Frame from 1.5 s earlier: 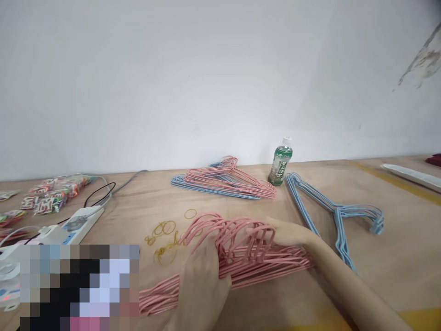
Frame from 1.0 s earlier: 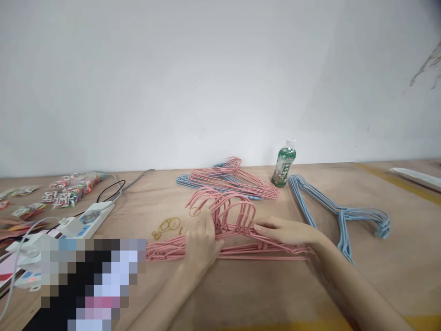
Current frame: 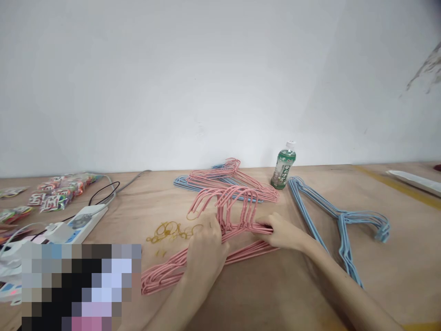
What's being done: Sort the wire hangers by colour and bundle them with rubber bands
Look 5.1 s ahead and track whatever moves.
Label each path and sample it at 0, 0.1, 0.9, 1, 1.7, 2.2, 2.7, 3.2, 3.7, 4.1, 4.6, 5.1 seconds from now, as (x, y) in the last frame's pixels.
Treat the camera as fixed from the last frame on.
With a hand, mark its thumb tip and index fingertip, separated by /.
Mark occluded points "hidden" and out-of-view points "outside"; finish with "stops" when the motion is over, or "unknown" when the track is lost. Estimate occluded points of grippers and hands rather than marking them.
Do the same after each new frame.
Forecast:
bundle of pink wire hangers: (222, 245) (222, 242) (230, 247) (229, 247) (231, 247) (232, 248) (233, 249) (236, 256) (236, 255) (237, 253) (239, 248) (237, 249)
single pink wire hanger: hidden hidden hidden (238, 182) (239, 181) (239, 182) (241, 182) (244, 168) (246, 174) (245, 182) (247, 183) (249, 189)
left hand: (212, 238)/(213, 221) (212, 237)/(213, 219) (218, 249)/(221, 224) (218, 248)/(222, 224) (217, 248)/(223, 225) (218, 249)/(224, 228) (220, 253)/(226, 231) (232, 265)/(246, 243) (232, 265)/(242, 245) (229, 262)/(239, 240) (224, 257)/(231, 224) (224, 255)/(229, 235)
right hand: (256, 233)/(266, 238) (254, 235)/(265, 239) (269, 203)/(267, 199) (269, 203)/(271, 198) (277, 193)/(276, 203) (280, 193)/(275, 194) (280, 196)/(274, 194) (285, 191)/(278, 189) (285, 194)/(277, 188) (279, 193)/(275, 193) (279, 200)/(281, 189) (277, 202)/(268, 203)

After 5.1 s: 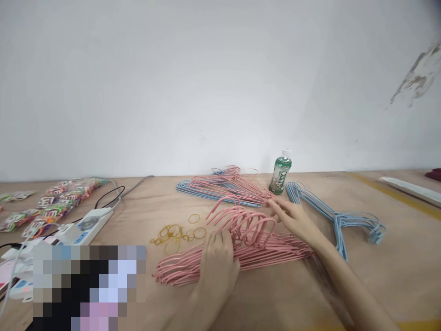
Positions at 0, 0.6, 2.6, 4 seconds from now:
bundle of pink wire hangers: (237, 249) (229, 256) (238, 259) (239, 259)
left hand: (225, 255)/(229, 237) (244, 256)/(250, 237) unknown
right hand: (274, 205)/(265, 206) (236, 245)/(228, 226) (246, 241)/(242, 246) (246, 243)/(244, 247)

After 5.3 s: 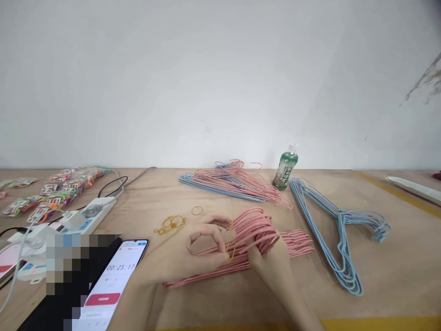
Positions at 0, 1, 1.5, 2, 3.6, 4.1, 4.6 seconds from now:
bundle of pink wire hangers: (244, 248) (245, 245) (246, 248) (248, 252) hidden hidden (251, 242)
yellow rubber band: (231, 250) (251, 245) hidden hidden hidden (281, 262) (260, 243)
left hand: (226, 259)/(222, 260) (252, 252)/(251, 259) (273, 214)/(277, 221) (285, 193)/(285, 203) (303, 257)/(314, 240) (284, 292)/(273, 268) (245, 277)/(219, 238)

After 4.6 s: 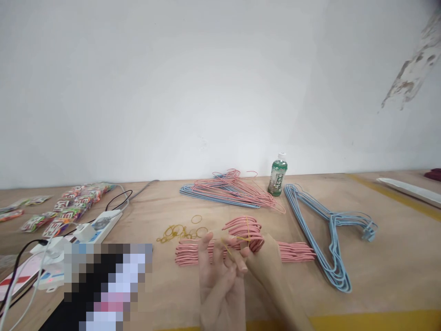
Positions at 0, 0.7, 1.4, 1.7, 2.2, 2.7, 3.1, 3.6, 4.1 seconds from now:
left hand: (230, 267)/(209, 237) (220, 262)/(204, 238) (218, 251)/(213, 227) (214, 246)/(205, 222) (217, 256)/(202, 228) (218, 256)/(205, 229) (219, 250)/(208, 227) (219, 240)/(208, 220) (221, 233)/(216, 210)

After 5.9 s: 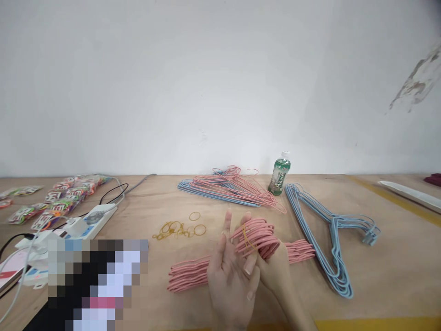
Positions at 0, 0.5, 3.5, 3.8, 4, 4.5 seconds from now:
yellow rubber band: (246, 242) (247, 243) hidden (255, 239) (250, 230) hidden
left hand: (225, 235)/(226, 216) (220, 242)/(227, 218) (245, 281)/(255, 271) (231, 279)/(229, 258) (229, 270)/(229, 245) (220, 271)/(226, 250)

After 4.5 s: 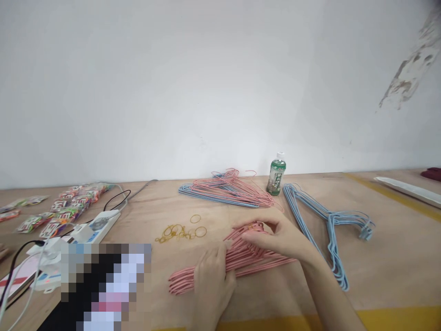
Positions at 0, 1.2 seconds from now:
left hand: (220, 270)/(226, 250) (225, 262)/(229, 249)
right hand: (243, 235)/(234, 228) (252, 199)/(234, 206)

